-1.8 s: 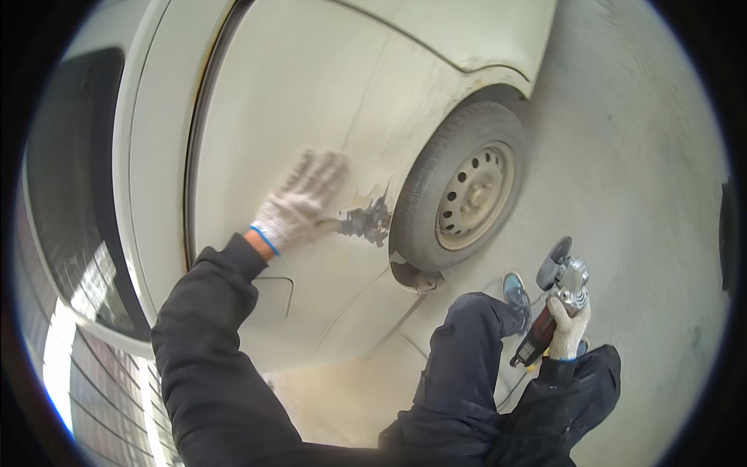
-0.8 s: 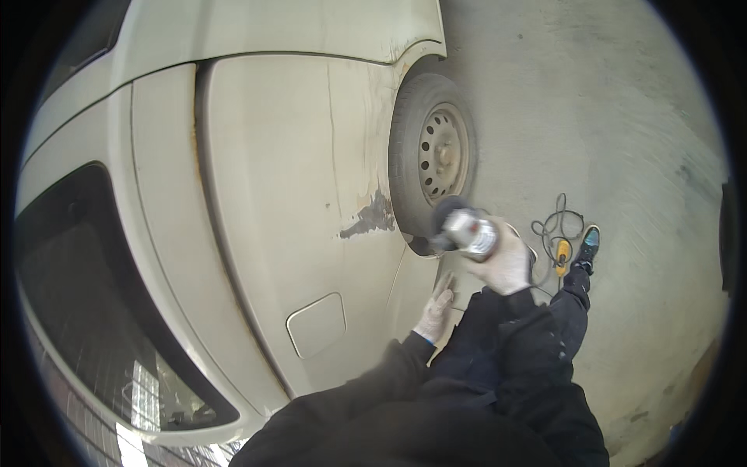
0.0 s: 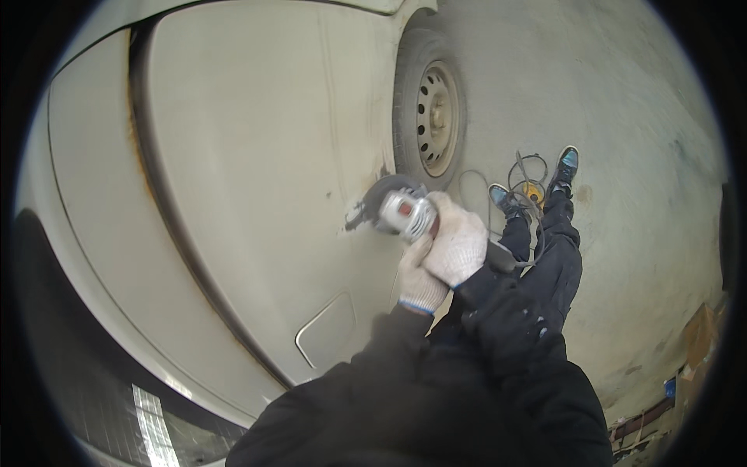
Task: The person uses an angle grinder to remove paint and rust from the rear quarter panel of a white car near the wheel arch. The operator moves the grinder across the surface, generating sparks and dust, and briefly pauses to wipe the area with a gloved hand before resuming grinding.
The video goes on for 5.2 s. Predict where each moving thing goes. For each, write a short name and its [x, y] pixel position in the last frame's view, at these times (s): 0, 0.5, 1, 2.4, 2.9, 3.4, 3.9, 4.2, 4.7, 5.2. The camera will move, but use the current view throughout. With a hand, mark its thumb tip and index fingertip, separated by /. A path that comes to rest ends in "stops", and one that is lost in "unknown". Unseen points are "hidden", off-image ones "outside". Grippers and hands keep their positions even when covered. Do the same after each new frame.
corded angle grinder with silver head: [412, 216] [410, 218] [403, 227] [403, 238] [425, 213] [416, 217] [399, 209] [411, 205] [404, 194] [403, 206]
left hand: [425, 237]/[430, 217] [424, 246]/[428, 219] [420, 246]/[422, 214] [432, 259]/[437, 230] [442, 240]/[449, 225] [437, 235]/[443, 220] [437, 225]/[436, 200] [438, 223]/[433, 193] [437, 217]/[446, 201] [429, 228]/[424, 195]
right hand: [411, 236]/[427, 200] [408, 236]/[429, 205] [403, 242]/[424, 203] [409, 258]/[421, 210] [418, 238]/[439, 196] [412, 240]/[425, 196] [409, 228]/[409, 182] [422, 217]/[417, 177] [417, 213]/[413, 171] [415, 218]/[409, 176]

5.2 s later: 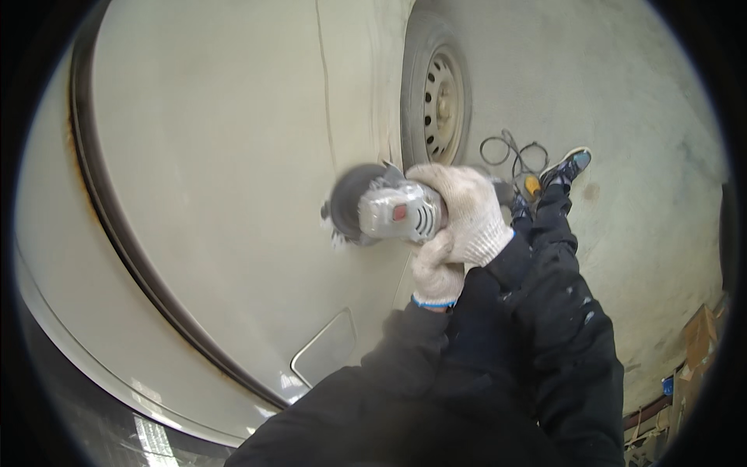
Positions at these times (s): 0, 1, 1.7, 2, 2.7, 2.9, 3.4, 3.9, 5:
corded angle grinder with silver head: [406, 211] [423, 192] [403, 188] [423, 183] [429, 191] [413, 219] [406, 205] [413, 210] [408, 201]
left hand: [436, 236]/[430, 198] [449, 210]/[448, 186] [443, 215]/[447, 182] [455, 207]/[455, 175] [457, 220]/[463, 192] [450, 243]/[454, 200] [448, 232]/[452, 197] [446, 242]/[451, 210] [448, 233]/[450, 205]
right hand: [420, 226]/[414, 177] [435, 213]/[427, 165] [428, 207]/[418, 153] [437, 208]/[427, 152] [443, 217]/[439, 166] [436, 231]/[428, 180] [427, 230]/[422, 171] [428, 240]/[424, 182] [418, 241]/[422, 182]

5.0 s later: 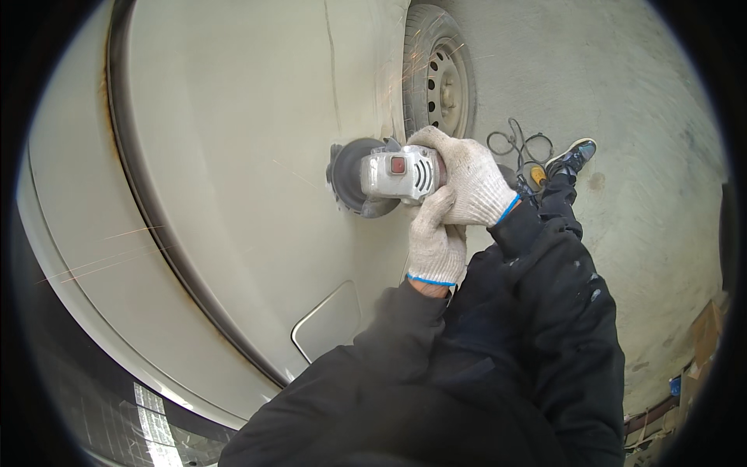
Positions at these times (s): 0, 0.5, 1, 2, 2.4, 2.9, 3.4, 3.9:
corded angle grinder with silver head: [406, 173] [406, 193] [419, 198] [418, 157] [430, 172] [424, 163] [429, 143] [424, 148]
left hand: [441, 200]/[445, 178] [438, 204]/[440, 183] [449, 208]/[448, 187] [449, 186]/[452, 151] [456, 195]/[462, 169] [450, 186]/[454, 164] [449, 174]/[453, 156] [450, 172]/[453, 159]
right hand: [414, 207]/[418, 157] [415, 221]/[416, 170] [421, 217]/[428, 172] [435, 178]/[436, 132] [446, 198]/[449, 154] [437, 188]/[443, 144] [439, 170]/[450, 130] [434, 173]/[441, 133]

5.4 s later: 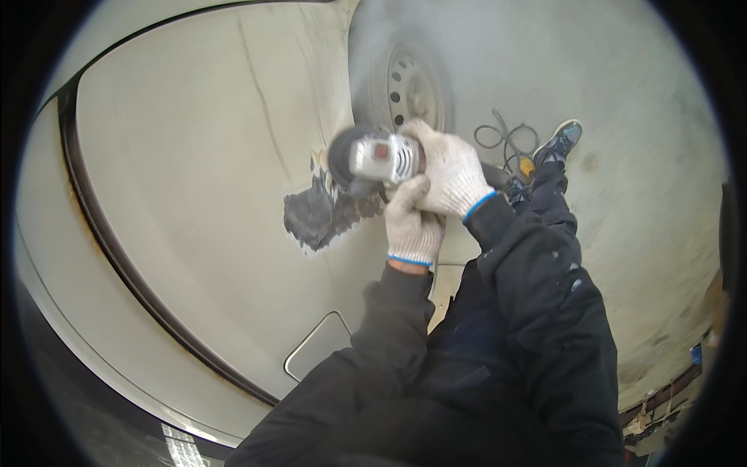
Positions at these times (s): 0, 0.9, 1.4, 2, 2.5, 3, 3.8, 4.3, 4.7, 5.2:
corded angle grinder with silver head: [391, 159] [410, 142] [371, 136] [390, 112] [388, 97] [381, 87] [377, 97] [373, 124] [379, 128] [369, 136]
left hand: [419, 186]/[424, 162] [441, 147]/[422, 118] [418, 139]/[398, 113] [427, 107]/[406, 88] [428, 94]/[411, 73] [424, 90]/[417, 69] [422, 102]/[401, 74] [408, 125]/[390, 92] [407, 140]/[389, 100] [408, 148]/[387, 108]
right hand: [402, 183]/[407, 138] [423, 157]/[395, 111] [395, 148]/[361, 108] [415, 118]/[383, 91] [413, 111]/[382, 81] [407, 99]/[376, 67] [405, 106]/[372, 77] [404, 124]/[369, 96] [404, 124]/[373, 96] [396, 128]/[370, 102]

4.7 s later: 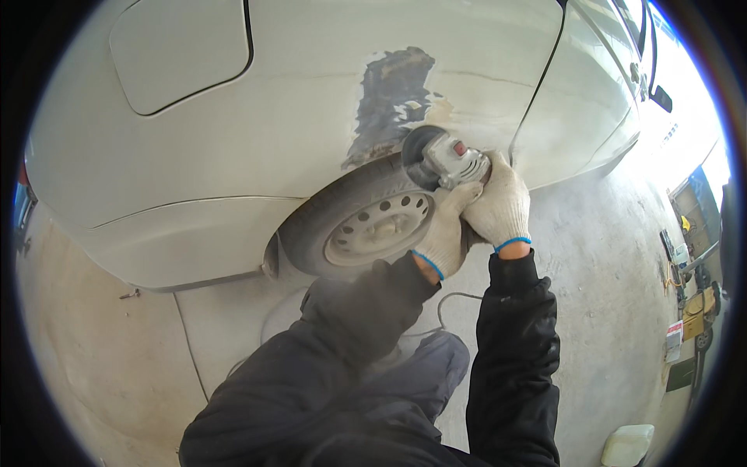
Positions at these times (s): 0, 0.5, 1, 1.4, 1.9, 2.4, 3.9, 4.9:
corded angle grinder with silver head: [459, 160] [457, 149] [456, 149] [434, 153] [459, 155] [458, 152] [437, 232] [579, 354]
left hand: [474, 178]/[487, 167] [470, 178]/[485, 164] [456, 176]/[472, 166] [448, 167]/[461, 161] [476, 182]/[486, 171] [471, 188]/[478, 169] [430, 263]/[428, 249] [275, 382]/[264, 346]
right hand: [462, 183]/[480, 158] [463, 174]/[478, 154] [466, 174]/[478, 156] [444, 181]/[463, 164] [465, 180]/[481, 157] [463, 183]/[478, 156] [436, 236]/[451, 233] [588, 338]/[578, 342]

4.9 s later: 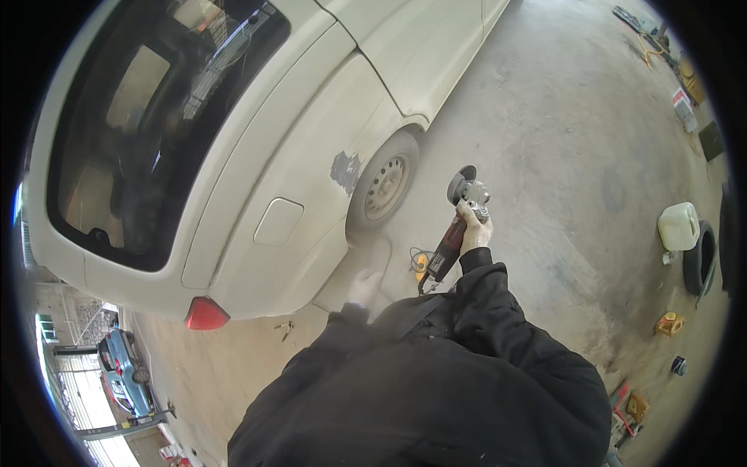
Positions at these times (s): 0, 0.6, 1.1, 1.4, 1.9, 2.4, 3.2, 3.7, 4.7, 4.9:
corded angle grinder with silver head: [465, 210] [383, 219] [362, 207] [359, 194] [358, 197] [364, 197] [362, 195] [361, 191] [369, 172] [363, 173]
left hand: [381, 274]/[373, 269] [370, 233]/[386, 230] [366, 213]/[371, 213] [362, 204]/[366, 205] [359, 203]/[365, 205] [368, 200]/[375, 200] [367, 199]/[373, 200] [362, 193]/[369, 196] [365, 177]/[376, 181] [365, 176]/[377, 179]
right hand: [460, 205]/[467, 204] [371, 231]/[390, 216] [358, 215]/[369, 205] [363, 204]/[370, 192] [363, 204]/[371, 197] [368, 207]/[373, 196] [365, 207]/[369, 196] [365, 200]/[371, 189] [371, 184]/[382, 172] [368, 185]/[379, 173]

